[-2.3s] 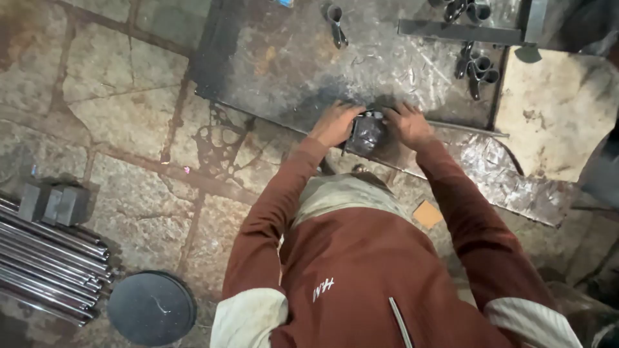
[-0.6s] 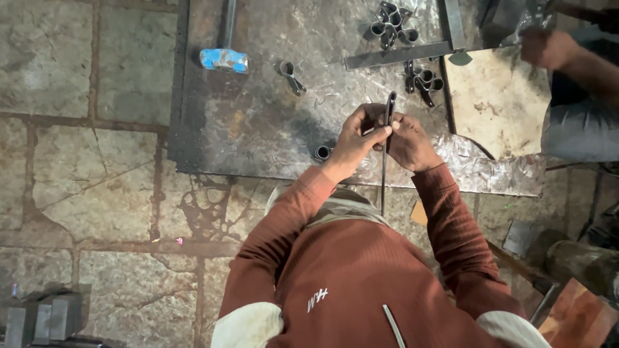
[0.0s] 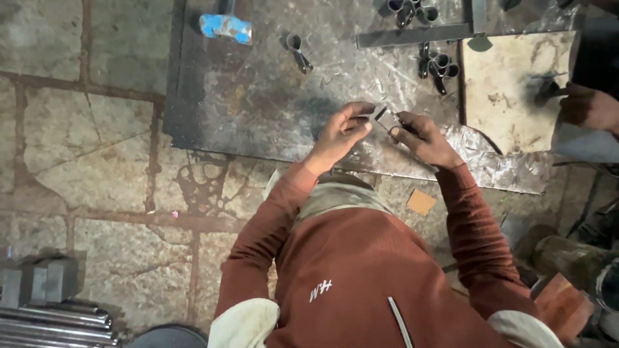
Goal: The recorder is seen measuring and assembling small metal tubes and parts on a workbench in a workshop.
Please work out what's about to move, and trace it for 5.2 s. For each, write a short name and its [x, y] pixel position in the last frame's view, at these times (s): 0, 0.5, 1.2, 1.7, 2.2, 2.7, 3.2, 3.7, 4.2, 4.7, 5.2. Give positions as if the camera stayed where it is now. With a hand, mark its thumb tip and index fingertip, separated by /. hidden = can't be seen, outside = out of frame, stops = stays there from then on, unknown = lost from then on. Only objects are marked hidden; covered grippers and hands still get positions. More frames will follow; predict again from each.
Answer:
long flat steel bending lever: [411, 132] [428, 132] [412, 132] [411, 133] [410, 131] [413, 132] [411, 135] [414, 142] [413, 148] [396, 174] [376, 194]
looped steel pipe clamp: [375, 116] [329, 133] [335, 133] stops
left hand: [369, 126]/[371, 108] [331, 135]/[332, 120] [331, 140]/[336, 130] [331, 140]/[337, 130] [328, 145]/[342, 128] [326, 143]/[344, 130] [329, 140]/[342, 131] [335, 140]/[340, 133] [392, 152]/[393, 137] [390, 171]/[393, 165] [370, 187]/[376, 178]
right hand: [399, 133]/[392, 128] [379, 134]/[375, 121] [365, 139]/[360, 128] [363, 137]/[359, 130] [418, 138]/[419, 123] [447, 141]/[442, 133] [457, 147]/[452, 137] [447, 163]/[454, 148] [437, 184]/[457, 154] [422, 213]/[437, 198] [375, 242]/[398, 231]

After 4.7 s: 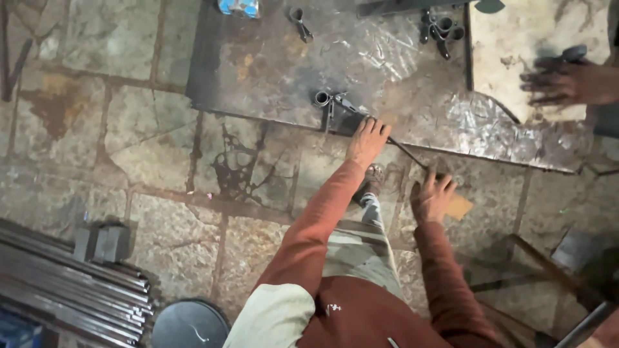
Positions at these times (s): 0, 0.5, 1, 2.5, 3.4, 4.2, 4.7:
long flat steel bending lever: [389, 138] [366, 156] [361, 147] [350, 165] [358, 118] [390, 130] [391, 129]
looped steel pipe clamp: [329, 99] [329, 99] [329, 99] [329, 99] [329, 99] [326, 90] [328, 86]
left hand: [381, 135]/[385, 128] [359, 149]/[366, 140] [372, 162]/[340, 146] [360, 189]/[357, 186] [318, 171]/[315, 164] [334, 87]/[321, 75] [326, 77]/[330, 76]
right hand: [418, 182]/[432, 165] [364, 208]/[388, 196] [386, 183]/[384, 203] [348, 220]/[350, 217] [369, 158]/[368, 156] [406, 168]/[399, 177] [414, 164]/[407, 175]

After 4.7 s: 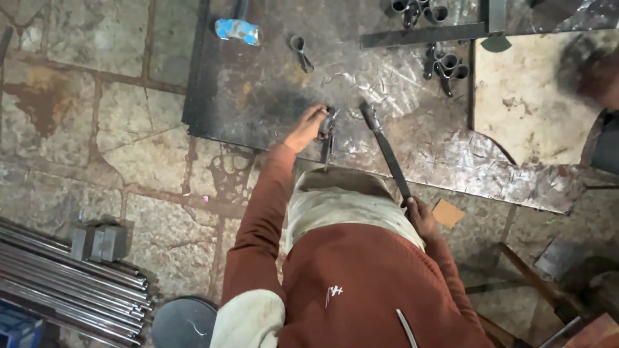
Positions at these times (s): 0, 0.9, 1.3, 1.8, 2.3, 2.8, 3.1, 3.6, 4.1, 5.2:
long flat steel bending lever: [390, 160] [390, 158] [390, 156] [390, 156] [389, 154] [416, 138] [406, 146] [402, 138] stops
looped steel pipe clamp: [328, 120] [311, 107] [313, 108] [319, 130] [324, 127] [325, 130] [325, 130] [324, 132] [329, 128] [329, 129]
left hand: [326, 112]/[330, 110] [307, 123]/[308, 103] [316, 122]/[309, 103] [329, 136]/[318, 123] [323, 139]/[319, 122] [322, 144]/[330, 127] [321, 139]/[330, 126] [319, 141]/[331, 128] [326, 134]/[341, 127] [326, 134]/[339, 127]
right hand: [410, 198]/[403, 207] [408, 199]/[401, 206] [411, 196]/[404, 204] [409, 197]/[403, 204] [411, 200]/[411, 193] [454, 162]/[448, 157] [443, 160]/[441, 157] [440, 149]/[442, 144] [438, 150]/[434, 139] [435, 152]/[432, 139]

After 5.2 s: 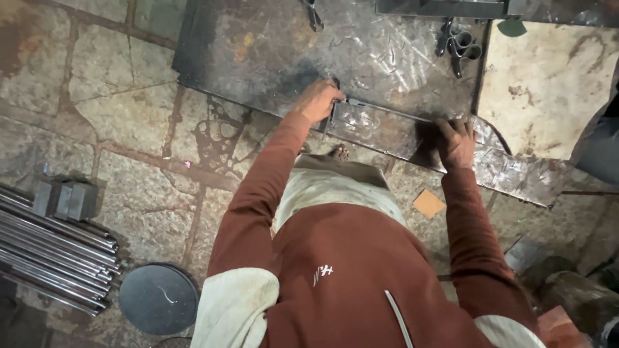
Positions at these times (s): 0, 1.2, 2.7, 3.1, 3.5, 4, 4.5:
long flat steel bending lever: [410, 116] [406, 116] [348, 169] [354, 170] [348, 166] [333, 167] [339, 171]
left hand: [330, 104]/[344, 97] [333, 120]/[341, 97] [343, 153]/[356, 145] [351, 168]/[351, 145] [355, 178]/[352, 179] [337, 190]/[336, 189] [344, 216]/[343, 205]
right hand: [437, 135]/[436, 121] [439, 134]/[435, 120] [328, 207]/[359, 204] [360, 206]/[355, 212] [353, 207]/[349, 221] [326, 209]/[318, 221] [333, 232]/[324, 233]

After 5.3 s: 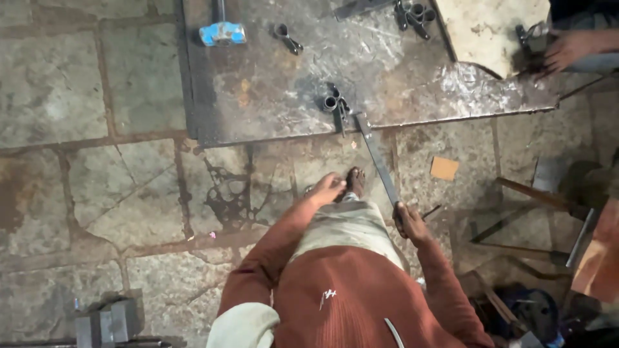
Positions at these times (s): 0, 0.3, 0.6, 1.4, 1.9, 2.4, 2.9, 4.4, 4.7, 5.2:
long flat steel bending lever: [380, 167] [368, 147] [372, 141] [390, 146] [388, 143] [384, 144] stops
looped steel pipe clamp: [333, 100] [333, 100] [333, 100] [319, 97] [316, 77] outside outside outside hidden hidden
looped steel pipe clamp: [286, 37] [286, 37] [286, 37] [286, 37] [286, 37] [286, 37] [282, 32] [285, 41] [295, 55] [293, 60]
left hand: [345, 183]/[344, 180] [318, 188]/[317, 185] [314, 139]/[312, 136] [314, 89]/[311, 85] [317, 83]/[310, 81] outside [290, 42]/[283, 34] [292, 56]/[283, 42] [304, 71]/[294, 55] [303, 79]/[289, 59]
right hand: [401, 201]/[397, 217] [390, 181]/[387, 196] [393, 175]/[388, 189] [422, 173]/[419, 185] [424, 167]/[417, 173] [421, 169]/[416, 173] [413, 177]/[408, 188] [392, 183]/[385, 196] stops

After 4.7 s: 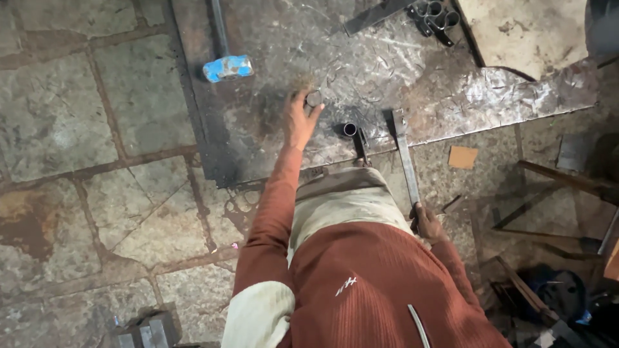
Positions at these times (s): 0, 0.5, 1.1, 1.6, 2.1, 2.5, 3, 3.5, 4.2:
looped steel pipe clamp: [314, 97] [312, 100] [328, 121] [350, 124] [350, 124] [351, 124] [352, 122] [356, 122] [357, 120]
left hand: [323, 105]/[311, 89] [321, 112]/[305, 93] [341, 122]/[327, 108] [358, 133]/[347, 122] [358, 133]/[347, 122] [357, 134]/[349, 122] [359, 133]/[346, 123] [356, 135]/[350, 119] [364, 115]/[352, 103]

